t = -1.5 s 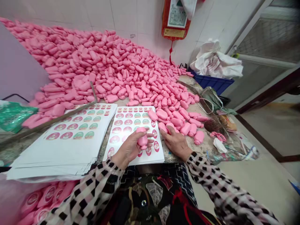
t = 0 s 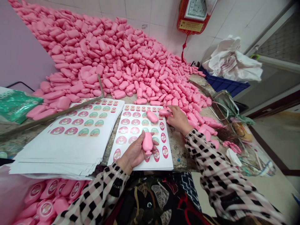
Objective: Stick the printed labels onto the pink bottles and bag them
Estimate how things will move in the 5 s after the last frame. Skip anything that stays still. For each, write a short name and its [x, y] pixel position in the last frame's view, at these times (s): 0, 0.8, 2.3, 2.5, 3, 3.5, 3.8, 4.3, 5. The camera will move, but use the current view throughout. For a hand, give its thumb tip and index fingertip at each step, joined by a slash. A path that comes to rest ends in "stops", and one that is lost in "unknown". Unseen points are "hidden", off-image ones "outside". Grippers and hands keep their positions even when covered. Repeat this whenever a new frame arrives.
pink bottle: [147, 142] [147, 143] [147, 139] [158, 133] [159, 138] [159, 138] [160, 138] [161, 137] [153, 131]
pink bottle: [165, 112] [154, 115] [156, 117] stops
oval pink label: [162, 126] [162, 126] [162, 126] [162, 126] [162, 126] [162, 126] [162, 126] [162, 126] [169, 124]
left hand: [145, 132]/[154, 135] [143, 131]/[153, 136] [156, 132]/[153, 132] [162, 138]/[162, 134] [164, 142]/[164, 133] [164, 142]/[164, 132] [164, 142]/[165, 132] [166, 143]/[167, 132] [163, 130]/[160, 128]
right hand: [169, 116]/[168, 106] [160, 119]/[154, 112] [170, 132]/[164, 132] [171, 127]/[169, 127] [168, 124]/[168, 126] [167, 125]/[167, 127] [167, 126]/[167, 127] [165, 124]/[167, 125] [173, 125]/[174, 127]

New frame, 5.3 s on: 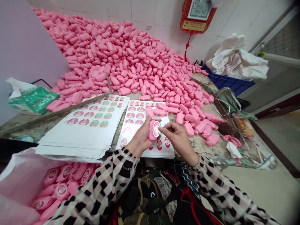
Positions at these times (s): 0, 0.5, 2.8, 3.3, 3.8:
pink bottle: [180, 118] [180, 118] [180, 116] [174, 124] [159, 161]
right hand: [161, 128]/[164, 131] [159, 130]/[162, 133] [178, 119]/[182, 116] [174, 126]/[175, 120] [164, 168]/[156, 159]

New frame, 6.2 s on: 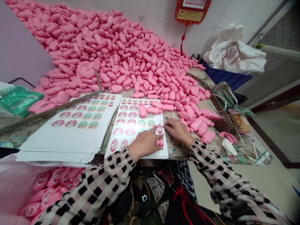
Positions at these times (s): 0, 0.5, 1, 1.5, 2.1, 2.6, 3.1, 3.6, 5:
pink bottle: [159, 142] [160, 142] [159, 142] [160, 142] [141, 139] [141, 141] [141, 142] [141, 144] [145, 150]
oval pink label: [159, 129] [159, 129] [159, 129] [162, 124] [148, 136] [143, 140] [143, 141] [143, 145] [146, 151]
left hand: [163, 148]/[163, 136] [163, 149]/[163, 137] [163, 149]/[165, 137] [163, 150]/[164, 138] [136, 122]/[146, 128] [134, 124]/[147, 130] [133, 124]/[147, 130] [146, 132]/[149, 134] [140, 134]/[152, 139]
right hand: [165, 126]/[165, 127] [165, 128]/[165, 129] [162, 127]/[165, 128] [164, 122]/[166, 125] [151, 133]/[156, 135] [146, 137]/[150, 139] [145, 139]/[149, 141] [147, 139]/[150, 140] [148, 139]/[150, 139]

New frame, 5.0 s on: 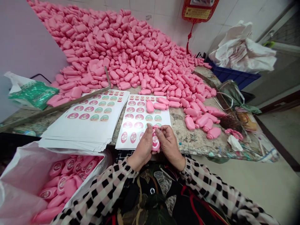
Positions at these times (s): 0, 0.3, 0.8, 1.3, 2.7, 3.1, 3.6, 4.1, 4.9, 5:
pink bottle: [155, 141] [153, 142] [97, 153] hidden hidden hidden hidden hidden hidden hidden
pink bottle: [190, 122] [190, 122] [188, 120] [187, 121] [148, 144] stops
oval pink label: [155, 141] [153, 146] [95, 149] hidden hidden hidden hidden hidden hidden hidden
left hand: [151, 125]/[161, 131] [159, 134]/[159, 134] [109, 147]/[104, 144] [67, 163]/[57, 153] [147, 140]/[149, 135] [146, 140]/[149, 132] [146, 139]/[149, 133] [146, 139]/[149, 133] [149, 142]/[153, 140] [149, 142]/[153, 141]
right hand: [158, 131]/[159, 131] [161, 131]/[161, 132] [189, 124]/[191, 120] [188, 123]/[190, 118] [150, 149]/[148, 137] [150, 148]/[147, 137] [150, 148]/[146, 136] [149, 151]/[145, 135] [150, 151]/[147, 137] [151, 151]/[148, 137]

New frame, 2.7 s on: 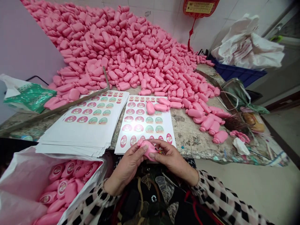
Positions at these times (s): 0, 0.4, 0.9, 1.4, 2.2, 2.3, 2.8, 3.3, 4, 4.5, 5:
pink bottle: [148, 150] [148, 149] [148, 149] [146, 150] [147, 153] [147, 153] [147, 156] [141, 149] [148, 146] [169, 154] [168, 154]
left hand: [147, 146]/[150, 140] [146, 145]/[149, 137] [146, 145]/[149, 137] [146, 145]/[149, 137] [149, 148]/[153, 145] [149, 148]/[153, 146] [151, 150]/[154, 147] [139, 134]/[148, 136] [157, 145]/[155, 140] [164, 155]/[173, 144] [165, 155]/[173, 146]
right hand: [151, 156]/[148, 142] [150, 155]/[147, 142] [150, 155]/[146, 142] [149, 158]/[145, 140] [151, 158]/[147, 142] [152, 158]/[149, 142] [153, 166]/[149, 144] [180, 144]/[175, 140] [180, 142]/[176, 140] [177, 136]/[176, 136] [177, 137]/[175, 138]

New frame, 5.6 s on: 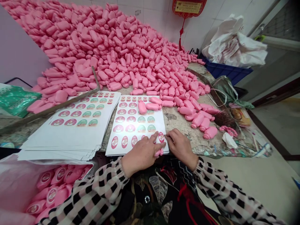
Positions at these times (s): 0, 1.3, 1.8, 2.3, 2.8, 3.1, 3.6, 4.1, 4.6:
pink bottle: [159, 152] [158, 152] [159, 154] [148, 145] [136, 144] [137, 148] [143, 155] [143, 158] [143, 159]
oval pink label: [161, 137] [168, 133] [169, 135] [166, 139] [151, 150] [148, 157] [145, 160] stops
left hand: [157, 154]/[165, 144] [158, 155]/[168, 145] [157, 154]/[165, 145] [158, 149]/[156, 140] [129, 125]/[146, 130] [129, 130]/[145, 133] [134, 136]/[152, 140] [134, 139]/[153, 143] [134, 140]/[154, 144]
right hand: [167, 137]/[166, 138] [173, 133]/[173, 135] [172, 135]/[175, 137] [168, 140]/[172, 141] [156, 149]/[160, 147] [152, 156]/[155, 156] [152, 158]/[153, 159] stops

